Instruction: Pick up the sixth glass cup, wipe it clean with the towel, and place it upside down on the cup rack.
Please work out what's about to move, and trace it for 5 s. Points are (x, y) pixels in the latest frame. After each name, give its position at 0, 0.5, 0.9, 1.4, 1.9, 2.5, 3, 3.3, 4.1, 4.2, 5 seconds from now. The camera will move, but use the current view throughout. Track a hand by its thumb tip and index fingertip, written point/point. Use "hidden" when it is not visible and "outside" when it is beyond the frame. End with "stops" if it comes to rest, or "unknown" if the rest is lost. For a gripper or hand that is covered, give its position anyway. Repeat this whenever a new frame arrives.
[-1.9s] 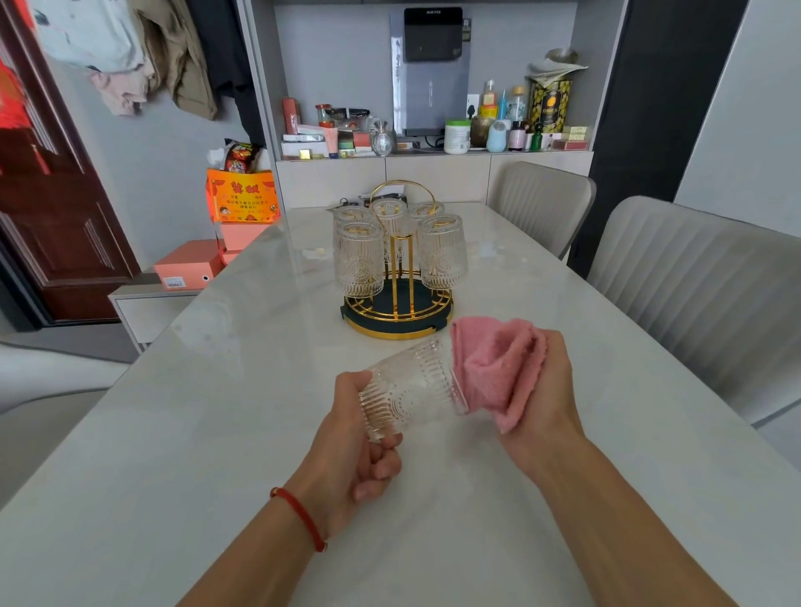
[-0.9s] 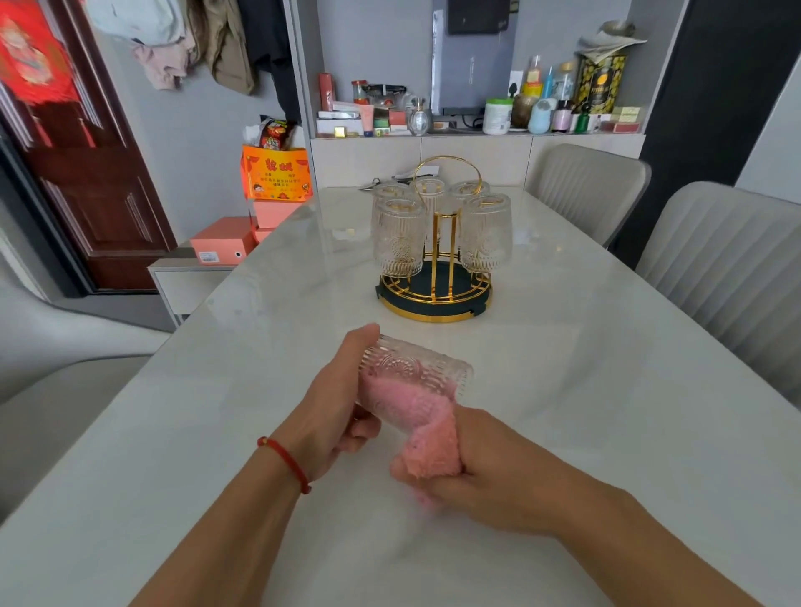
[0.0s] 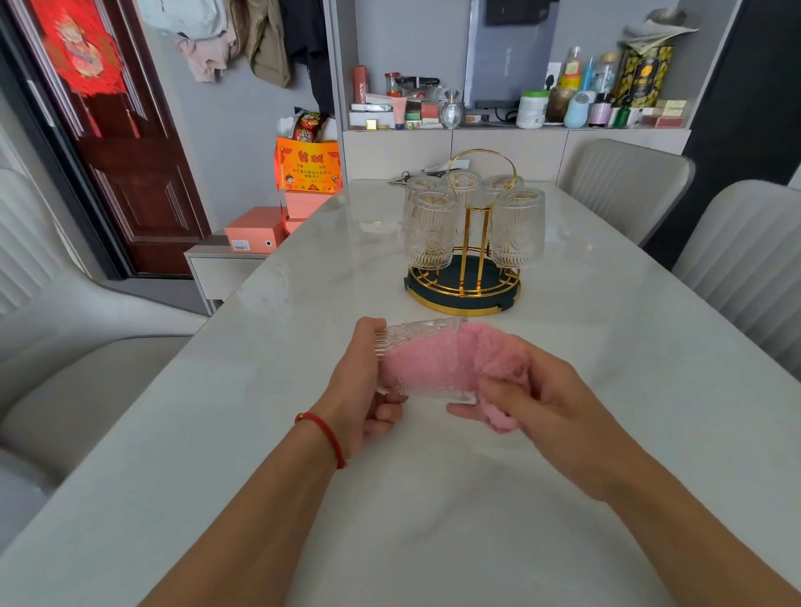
clear embossed glass cup: (425, 359) (420, 363) (433, 395) (439, 377) (451, 379) (446, 378) (455, 372) (449, 393) (440, 383) (452, 386) (458, 391)
pink towel: (458, 365) (442, 384) (416, 410) (450, 389) (460, 394) (454, 392) (475, 385) (459, 408) (454, 402) (463, 401) (465, 400)
left hand: (384, 321)/(395, 365) (381, 321)/(383, 364) (405, 328)/(393, 381) (397, 313)/(393, 357) (396, 312)/(423, 359) (395, 309)/(426, 346) (426, 330)/(446, 346) (415, 324)/(440, 353) (403, 325)/(436, 338) (404, 317)/(438, 337) (417, 322)/(447, 337)
right hand: (476, 384)/(459, 362) (459, 408)/(476, 432) (442, 436)/(449, 456) (453, 392)/(447, 379) (519, 347)/(453, 398) (494, 352)/(466, 450) (540, 323)/(461, 412) (512, 353)/(449, 433) (497, 352)/(478, 453) (512, 352)/(458, 431) (527, 356)/(445, 369)

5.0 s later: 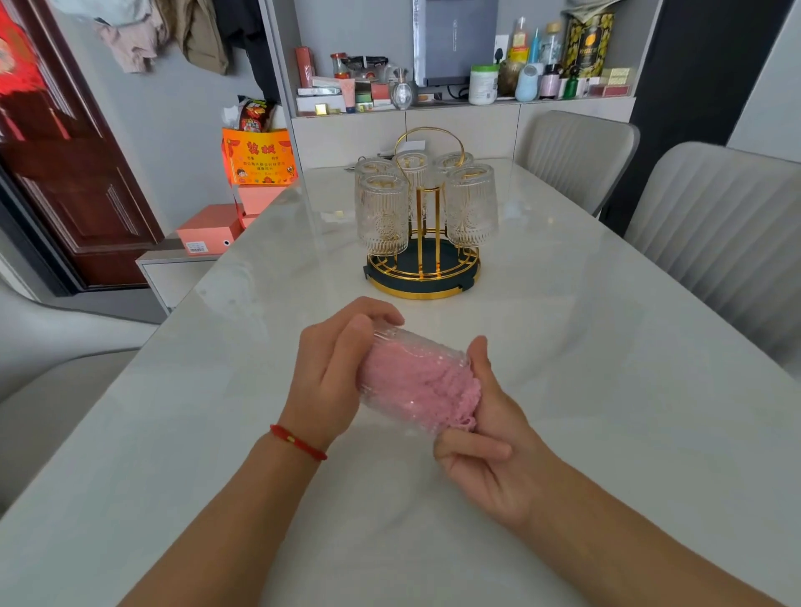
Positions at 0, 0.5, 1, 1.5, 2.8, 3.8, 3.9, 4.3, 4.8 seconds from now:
clear embossed glass cup: (416, 378) (421, 376) (420, 357) (439, 361) (429, 380) (414, 380) (413, 381) (405, 378) (409, 357)
pink towel: (423, 386) (430, 385) (435, 364) (450, 369) (440, 385) (427, 396) (423, 399) (415, 392) (422, 367)
left hand: (366, 311)/(401, 324) (365, 313)/(403, 331) (366, 298)/(394, 355) (375, 305)/(417, 313) (367, 321)/(409, 307) (378, 328)/(397, 359) (370, 329)/(390, 359) (351, 320)/(359, 347) (348, 310)/(389, 299)
right hand: (481, 335)/(401, 357) (475, 325)/(414, 391) (497, 298)/(422, 374) (507, 313)/(422, 337) (486, 325)/(401, 360) (438, 354)/(448, 420) (412, 407)/(459, 435) (421, 371)/(419, 420) (469, 318)/(403, 344)

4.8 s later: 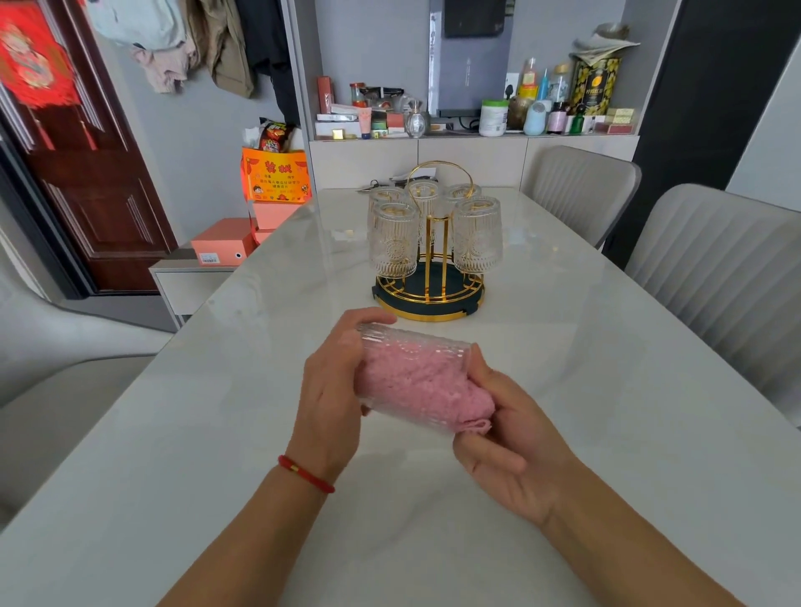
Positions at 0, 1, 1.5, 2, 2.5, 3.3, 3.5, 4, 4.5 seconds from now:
clear embossed glass cup: (414, 377) (425, 371) (419, 371) (419, 372) (422, 374) (375, 338) (377, 346) (405, 369) (413, 387)
pink towel: (425, 387) (445, 378) (444, 381) (446, 386) (442, 381) (545, 329) (506, 335) (460, 367) (471, 374)
left hand: (360, 330)/(397, 322) (372, 311)/(415, 342) (360, 330)/(375, 334) (367, 333)/(372, 374) (378, 333)/(406, 374) (336, 328)/(358, 336) (346, 329)/(374, 342) (375, 332)/(386, 338) (384, 353)/(393, 378)
right hand: (471, 344)/(409, 364) (460, 351)/(434, 386) (462, 348)/(454, 389) (463, 355)/(438, 391) (462, 353)/(440, 367) (599, 306)/(575, 300) (550, 309)/(512, 294) (442, 365)/(438, 330) (456, 365)/(458, 381)

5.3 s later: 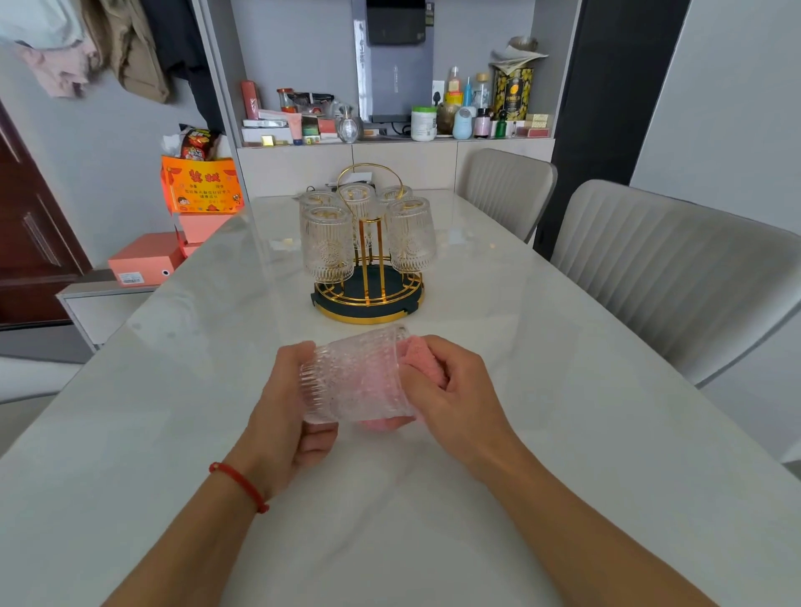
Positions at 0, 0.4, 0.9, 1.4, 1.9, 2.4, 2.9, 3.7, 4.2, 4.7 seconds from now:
clear embossed glass cup: (357, 377) (363, 371) (354, 378) (349, 389) (344, 399) (351, 401) (359, 391) (356, 397) (316, 346) (302, 346)
pink towel: (407, 373) (406, 379) (409, 380) (403, 388) (402, 396) (405, 384) (413, 378) (414, 376) (413, 340) (349, 353)
left hand: (311, 346)/(313, 389) (319, 338)/(336, 379) (314, 343)/(322, 392) (311, 360)/(311, 408) (317, 370)/(300, 414) (326, 369)/(309, 412) (324, 350)/(330, 408) (335, 359)/(314, 410) (307, 325)/(304, 306) (347, 364)/(313, 320)
right hand: (402, 366)/(392, 362) (403, 360)/(403, 373) (398, 365)/(403, 369) (392, 376)/(403, 377) (382, 376)/(396, 374) (384, 371)/(394, 362) (397, 361)/(406, 361) (395, 367)/(397, 351) (406, 355)/(414, 309) (350, 383)/(323, 351)

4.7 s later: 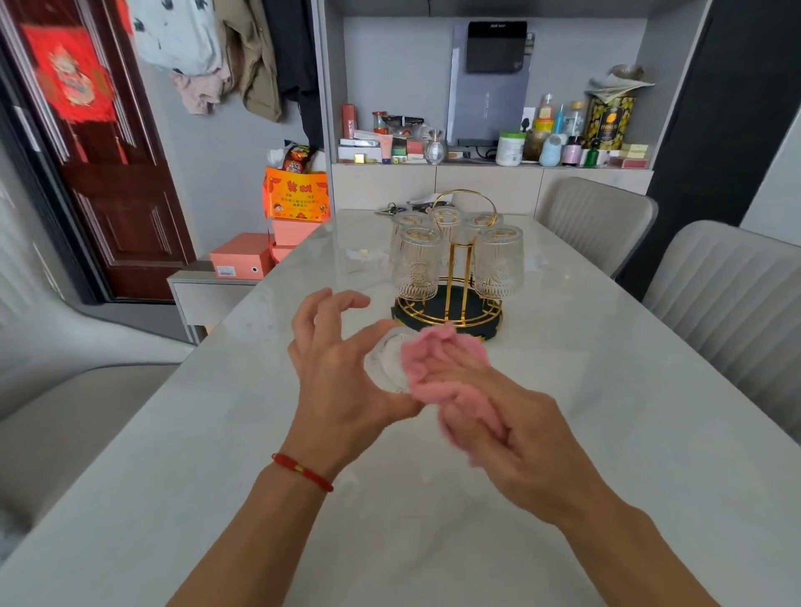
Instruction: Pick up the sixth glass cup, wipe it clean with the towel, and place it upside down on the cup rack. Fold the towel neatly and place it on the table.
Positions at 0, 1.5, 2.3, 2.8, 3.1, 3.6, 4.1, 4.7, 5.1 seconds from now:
clear embossed glass cup: (398, 360) (464, 276) stops
pink towel: (447, 375) (540, 379) (442, 460) (445, 450) (438, 418) (475, 502) (483, 499) (457, 514) (460, 502)
left hand: (437, 384)/(406, 336) (493, 257)/(447, 236) (402, 415)/(364, 396) (408, 432)/(386, 443) (410, 319)/(420, 344) (461, 424)/(472, 410) (476, 434)/(491, 426) (370, 488)/(395, 483) (454, 452)/(459, 405)
right hand: (445, 404)/(422, 369) (557, 349)/(535, 346) (495, 410)/(502, 394) (488, 393)/(483, 403) (515, 339)/(495, 354) (559, 494)/(570, 478) (573, 443)/(588, 463) (507, 475)/(520, 484) (504, 463)/(516, 454)

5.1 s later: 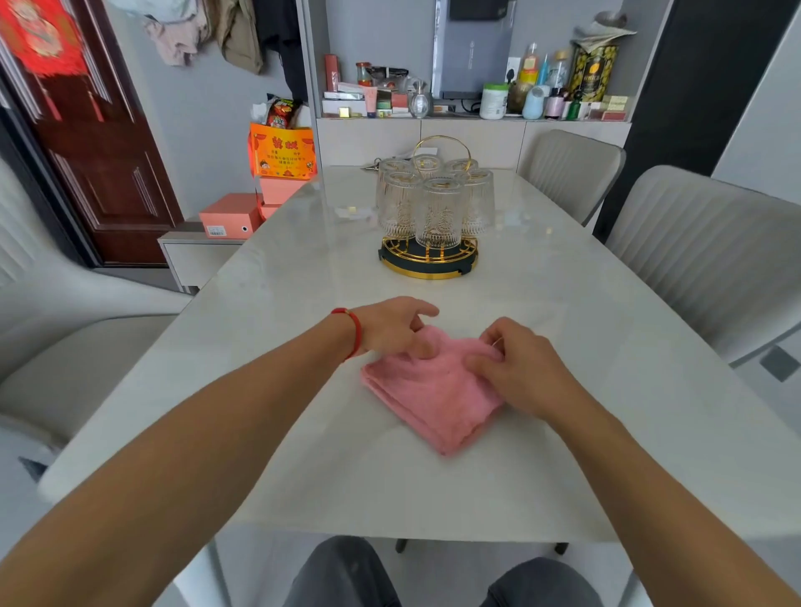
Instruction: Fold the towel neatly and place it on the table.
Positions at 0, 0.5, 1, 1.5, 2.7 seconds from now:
pink towel: (436, 389) (435, 354) (432, 379) (295, 292) (269, 250)
left hand: (432, 352)/(437, 321) (397, 326)/(403, 309) (394, 371)/(395, 343) (267, 294)/(259, 304) (253, 244)/(257, 246)
right hand: (469, 355)/(479, 348) (470, 339)/(477, 319) (463, 389)/(469, 379) (324, 272)/(332, 266) (280, 259)/(276, 243)

